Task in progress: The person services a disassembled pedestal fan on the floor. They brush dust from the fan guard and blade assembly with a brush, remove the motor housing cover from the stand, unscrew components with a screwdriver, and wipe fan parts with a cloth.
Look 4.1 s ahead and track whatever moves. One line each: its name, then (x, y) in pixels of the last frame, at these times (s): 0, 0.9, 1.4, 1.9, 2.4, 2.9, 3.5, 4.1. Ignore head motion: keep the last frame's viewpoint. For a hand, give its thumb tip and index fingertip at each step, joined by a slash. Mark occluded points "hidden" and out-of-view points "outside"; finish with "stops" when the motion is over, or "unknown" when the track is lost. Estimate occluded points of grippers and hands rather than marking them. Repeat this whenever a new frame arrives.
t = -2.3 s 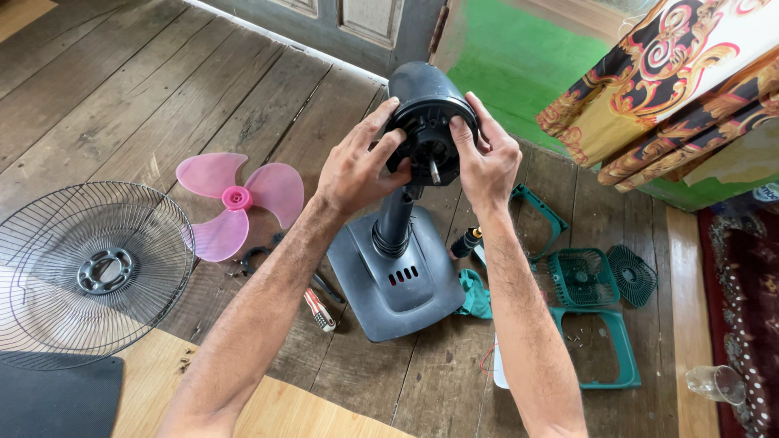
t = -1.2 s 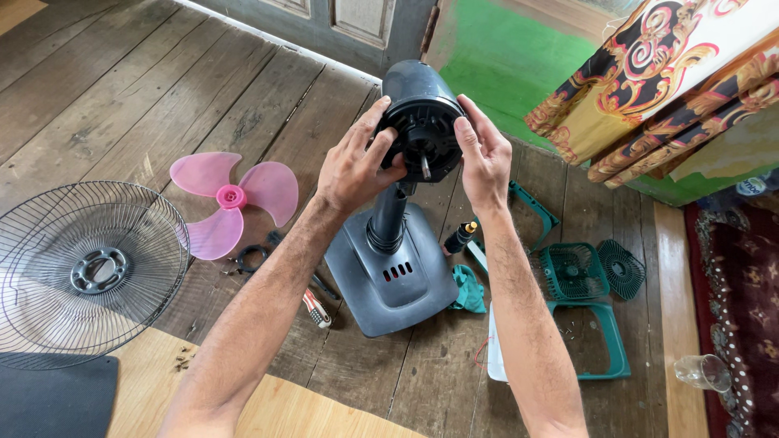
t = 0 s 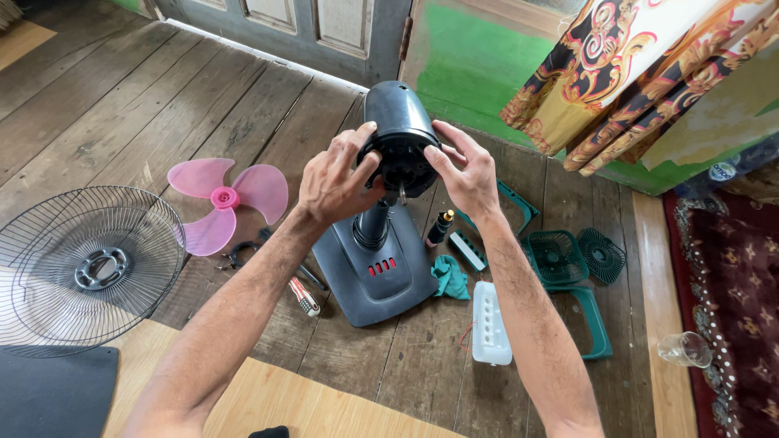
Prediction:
screwdriver with stars-and-stripes handle: (297, 295) (297, 295) (297, 295) (297, 295) (311, 307) (308, 302) (303, 303) (304, 296)
black pedestal fan with motor head: (400, 139) (358, 182) stops
left hand: (376, 177)/(375, 157) (260, 202)/(243, 193) (189, 291)/(175, 280) (225, 301)/(219, 293) (229, 289)/(233, 274) (235, 290)/(233, 285) (244, 298)/(247, 292) (207, 309)/(223, 327)
right hand: (430, 152)/(437, 122) (265, 179)/(258, 145) (209, 246)/(202, 232) (251, 266)/(248, 259) (296, 296)/(297, 276) (298, 290)/(289, 270) (294, 292)/(288, 290) (281, 273)/(277, 280)

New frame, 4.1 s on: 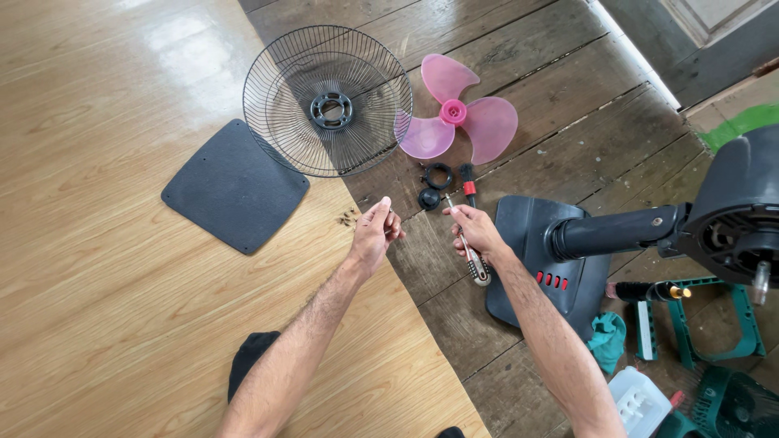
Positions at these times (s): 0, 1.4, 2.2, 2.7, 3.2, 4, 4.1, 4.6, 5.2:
screwdriver with stars-and-stripes handle: (470, 249) (602, 311) (770, 363) outside outside outside outside outside outside
black pedestal fan with motor head: (736, 213) (736, 213) (736, 213) (736, 213) (736, 213) outside outside outside outside
left hand: (386, 199)/(387, 222) (533, 115)/(538, 142) (662, 201)/(666, 224) (735, 309)/(697, 317) (717, 282)/(685, 288) (652, 218)/(776, 214) (654, 219)/(773, 210) (672, 195)/(770, 180) (667, 202)/(768, 201)
right hand: (453, 210)/(444, 212) (536, 231)/(550, 198) (685, 330)/(699, 332) (737, 338)/(742, 320) (711, 294)/(706, 287) (731, 250)/(744, 253) (736, 246)/(753, 250) (749, 233)/(770, 235) (757, 222)/outside

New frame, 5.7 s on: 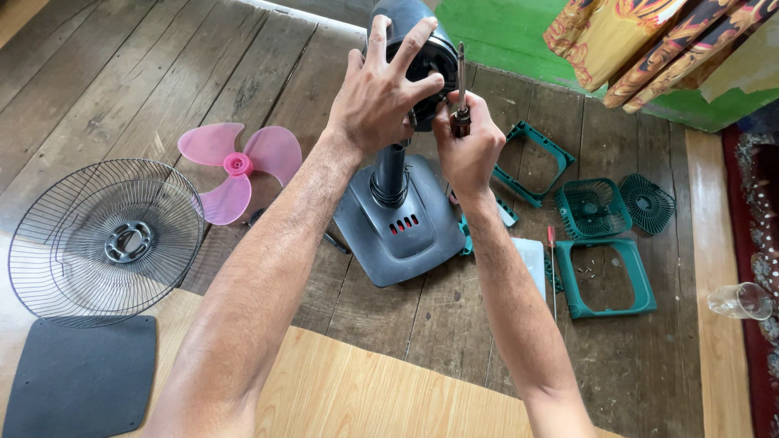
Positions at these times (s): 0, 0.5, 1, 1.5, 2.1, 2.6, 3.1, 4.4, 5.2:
screwdriver with stars-and-stripes handle: (460, 119) (461, 118) (452, 111) (440, 109) (442, 106) (449, 104) (455, 104) (463, 118) (472, 140)
left hand: (395, 122)/(434, 85) (398, 112)/(429, 74) (397, 112)/(426, 67) (405, 112)/(427, 62) (402, 118)/(429, 61) (403, 114)/(430, 63) (403, 114)/(427, 67) (414, 110)/(437, 70) (416, 114)/(441, 72)
right hand: (441, 107)/(453, 95) (440, 105)/(452, 98) (435, 97)/(447, 85) (433, 96)/(439, 84) (437, 99)/(441, 82) (439, 93)/(443, 82) (442, 89)/(444, 81) (464, 160)/(466, 111) (464, 154)/(483, 131)

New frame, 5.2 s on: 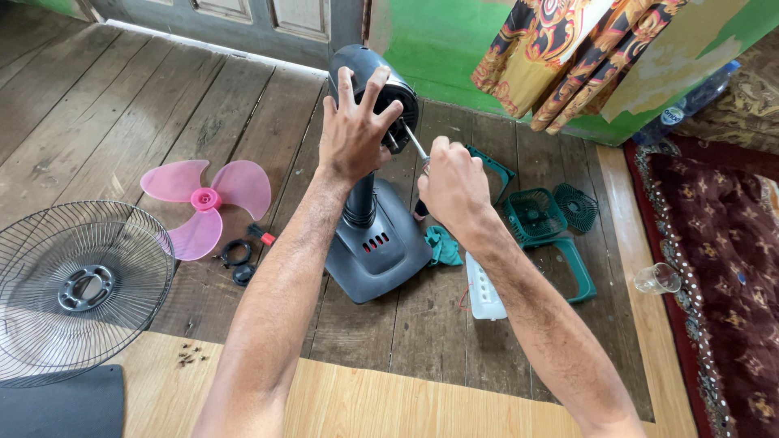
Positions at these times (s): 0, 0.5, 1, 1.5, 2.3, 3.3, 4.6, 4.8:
screwdriver with stars-and-stripes handle: (427, 163) (440, 194) (433, 199) (425, 203) (416, 206) (421, 208) (419, 208) (414, 209)
left hand: (377, 144)/(396, 108) (380, 149)/(399, 117) (380, 156)/(396, 125) (373, 158)/(391, 126) (373, 156)/(387, 124) (374, 159)/(392, 115) (370, 132)/(348, 59) (369, 131)/(345, 60)
right hand: (422, 175)/(436, 155) (416, 166)/(426, 160) (416, 159)/(418, 172) (408, 153)/(400, 168) (400, 146)/(397, 158) (395, 144)/(397, 152) (398, 141)/(389, 152) (394, 140)/(394, 148)

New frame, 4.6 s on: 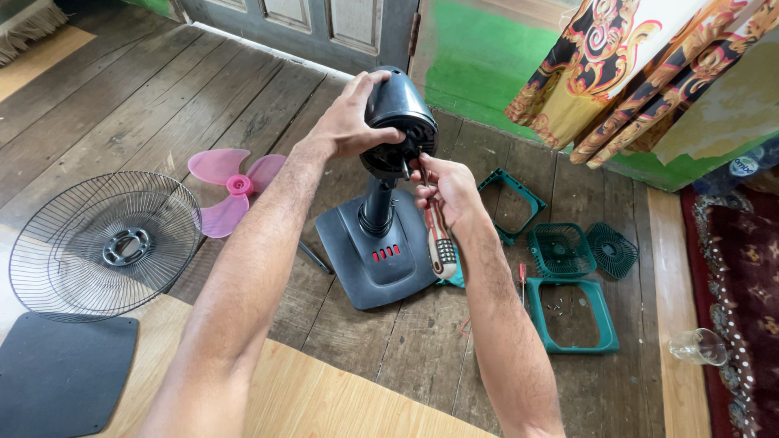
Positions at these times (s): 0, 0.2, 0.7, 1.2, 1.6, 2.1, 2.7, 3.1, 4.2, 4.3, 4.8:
screwdriver with stars-and-stripes handle: (437, 224) (432, 224) (438, 221) (442, 220) (446, 216) (444, 215) (438, 220) (449, 227) hidden hidden (474, 183)
left hand: (398, 143)/(387, 72) (397, 141)/(384, 73) (376, 142)/(353, 149) (413, 158)/(414, 180) (411, 162)/(415, 177) (406, 160)/(414, 173) (408, 161)/(417, 172) (404, 161)/(404, 180) (385, 171)/(372, 177) (386, 170)/(375, 171) (384, 172)/(377, 167)
right hand: (424, 154)/(414, 165) (422, 153)/(420, 161) (426, 152)/(421, 164) (425, 152)/(423, 162) (425, 149)/(423, 162) (422, 150)/(418, 161) (424, 152)/(418, 160) (428, 161)/(423, 170) (426, 161)/(431, 149) (422, 163)/(428, 151) (412, 160)/(410, 152)

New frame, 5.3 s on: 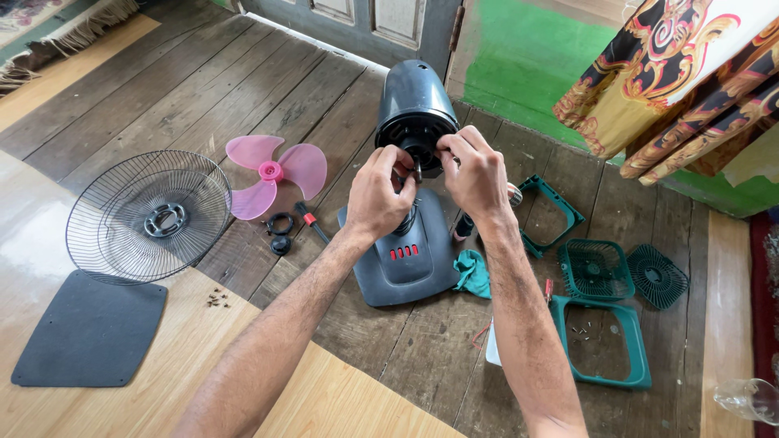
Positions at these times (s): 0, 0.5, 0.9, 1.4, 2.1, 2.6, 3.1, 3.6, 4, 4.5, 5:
screwdriver with stars-and-stripes handle: (509, 191) hidden hidden hidden hidden (520, 273) (520, 273) (520, 273) (520, 273) (520, 273) hidden
left hand: (412, 178)/(407, 166) (420, 181)/(414, 158) (440, 145)/(448, 95) (438, 144)/(447, 119) (430, 154)/(443, 125) (422, 140)/(441, 126) (426, 142)/(441, 124) (432, 139)/(441, 122) (429, 144)/(445, 120) (431, 143)/(439, 121) (440, 149)/(438, 129)
right hand: (443, 152)/(440, 146) (445, 156)/(447, 148) (449, 149)/(465, 116) (445, 149)/(451, 128) (442, 149)/(453, 133) (435, 145)/(448, 126) (437, 144)/(450, 127) (436, 146)/(450, 128) (436, 146)/(452, 134) (439, 141)/(454, 119) (440, 146)/(444, 116)

